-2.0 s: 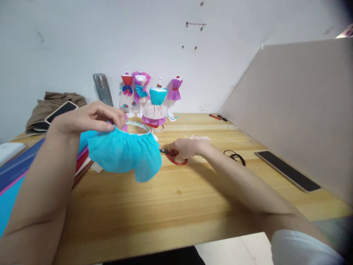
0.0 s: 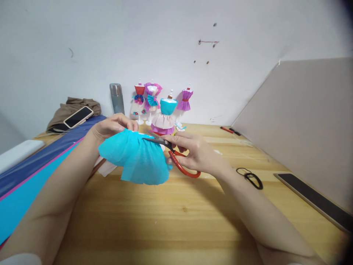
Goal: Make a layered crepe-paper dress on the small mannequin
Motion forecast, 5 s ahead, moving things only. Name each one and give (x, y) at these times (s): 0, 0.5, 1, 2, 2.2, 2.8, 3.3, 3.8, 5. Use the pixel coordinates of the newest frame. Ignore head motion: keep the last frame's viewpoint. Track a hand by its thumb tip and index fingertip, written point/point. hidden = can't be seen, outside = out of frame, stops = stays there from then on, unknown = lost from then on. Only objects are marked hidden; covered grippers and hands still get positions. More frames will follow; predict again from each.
left hand: (125, 132)/(129, 137) (125, 130)/(131, 133) (126, 129)/(132, 133) (128, 133)/(133, 137) (127, 133)/(132, 136) (127, 134)/(130, 139) (132, 137)/(134, 141) (135, 140)/(134, 142) (136, 138)/(135, 140)
right hand: (166, 157)/(158, 139) (165, 157)/(158, 140) (164, 158)/(156, 140) (160, 162)/(155, 144) (160, 160)/(156, 144) (161, 157)/(157, 153) (161, 161)/(161, 149) (162, 162)/(158, 148) (163, 156)/(159, 145)

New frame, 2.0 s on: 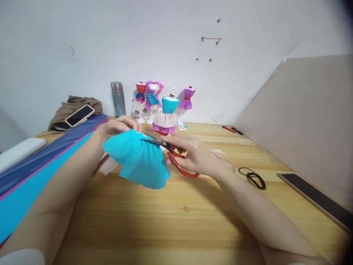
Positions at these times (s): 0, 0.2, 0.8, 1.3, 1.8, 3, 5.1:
scissors with red and yellow handles: (174, 152) (173, 151) (173, 151) (175, 151) (173, 154) (173, 151) (183, 170)
left hand: (129, 132)/(134, 136) (129, 131)/(133, 135) (128, 132)/(131, 137) (134, 136)/(135, 139) (137, 138)/(136, 140) (138, 136)/(136, 139) unknown
right hand: (162, 160)/(157, 143) (162, 159)/(157, 143) (162, 155)/(159, 151) (163, 160)/(162, 148) (163, 161)/(160, 147) (164, 155)/(160, 144) (178, 173)/(177, 173)

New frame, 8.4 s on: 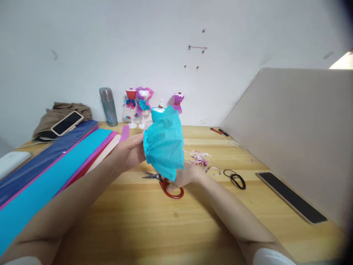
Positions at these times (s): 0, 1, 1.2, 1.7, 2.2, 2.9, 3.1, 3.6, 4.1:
turquoise pleated crepe paper: (164, 143) (138, 124) (138, 123) (136, 122) (137, 122) (145, 127) (145, 128) stops
white tape roll: (145, 146) (126, 138) (125, 136) hidden hidden hidden hidden hidden hidden
scissors with red and yellow handles: (167, 183) (161, 181) (161, 181) (167, 169) (200, 140) (173, 149) (172, 150) stops
left hand: (148, 130)/(164, 133) (126, 120)/(140, 110) (124, 119)/(137, 110) (121, 117)/(134, 108) (122, 118)/(134, 106) (146, 128)/(153, 117) (147, 130)/(155, 123) (144, 130)/(149, 115) (144, 130)/(151, 117)
right hand: (170, 196)/(168, 186) (165, 188)/(156, 177) (165, 188)/(155, 173) (170, 172)/(163, 170) (225, 148)/(177, 143) (177, 162)/(162, 151) (172, 162)/(160, 152) (168, 163)/(162, 155) (167, 162)/(160, 154)

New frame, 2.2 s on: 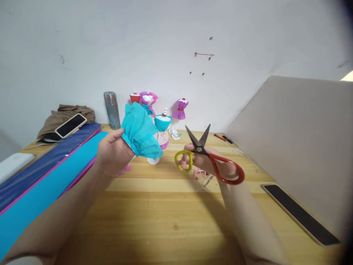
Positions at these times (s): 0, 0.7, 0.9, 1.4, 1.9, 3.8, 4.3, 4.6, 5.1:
turquoise pleated crepe paper: (140, 131) (148, 138) stops
scissors with red and yellow handles: (205, 155) (177, 163) (175, 163) (173, 164) (173, 164) stops
left hand: (126, 127)/(138, 115) (150, 140)/(157, 127) (150, 142)/(159, 134) (148, 140)/(153, 124) (148, 140)/(154, 127) (149, 139)/(153, 133) (145, 134)/(150, 133) (149, 136)/(152, 134) (152, 138)/(153, 134)
right hand: (232, 166)/(181, 154) (181, 178)/(165, 162) (175, 177)/(163, 162) (171, 177)/(164, 166) (170, 176)/(163, 164) (159, 170)/(162, 167) (162, 172)/(164, 170) (165, 172)/(159, 168) (166, 171)/(160, 168)

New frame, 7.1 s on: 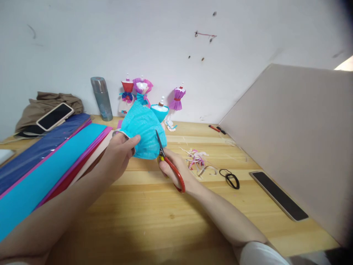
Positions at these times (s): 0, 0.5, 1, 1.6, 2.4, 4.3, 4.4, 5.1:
turquoise pleated crepe paper: (143, 131) (143, 131) (144, 131) (145, 132) (146, 134) hidden (148, 136) (150, 137)
right hand: (155, 162)/(162, 167) (154, 161)/(161, 167) (156, 161)/(157, 166) (162, 164)/(154, 161) (158, 163)/(160, 166) (161, 163)/(157, 166) stops

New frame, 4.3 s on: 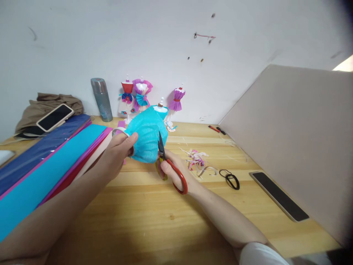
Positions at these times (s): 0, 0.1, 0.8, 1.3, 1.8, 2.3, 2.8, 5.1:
turquoise pleated crepe paper: hidden (148, 136) (149, 138) (150, 139) (149, 140) (147, 140) (149, 145) (145, 154)

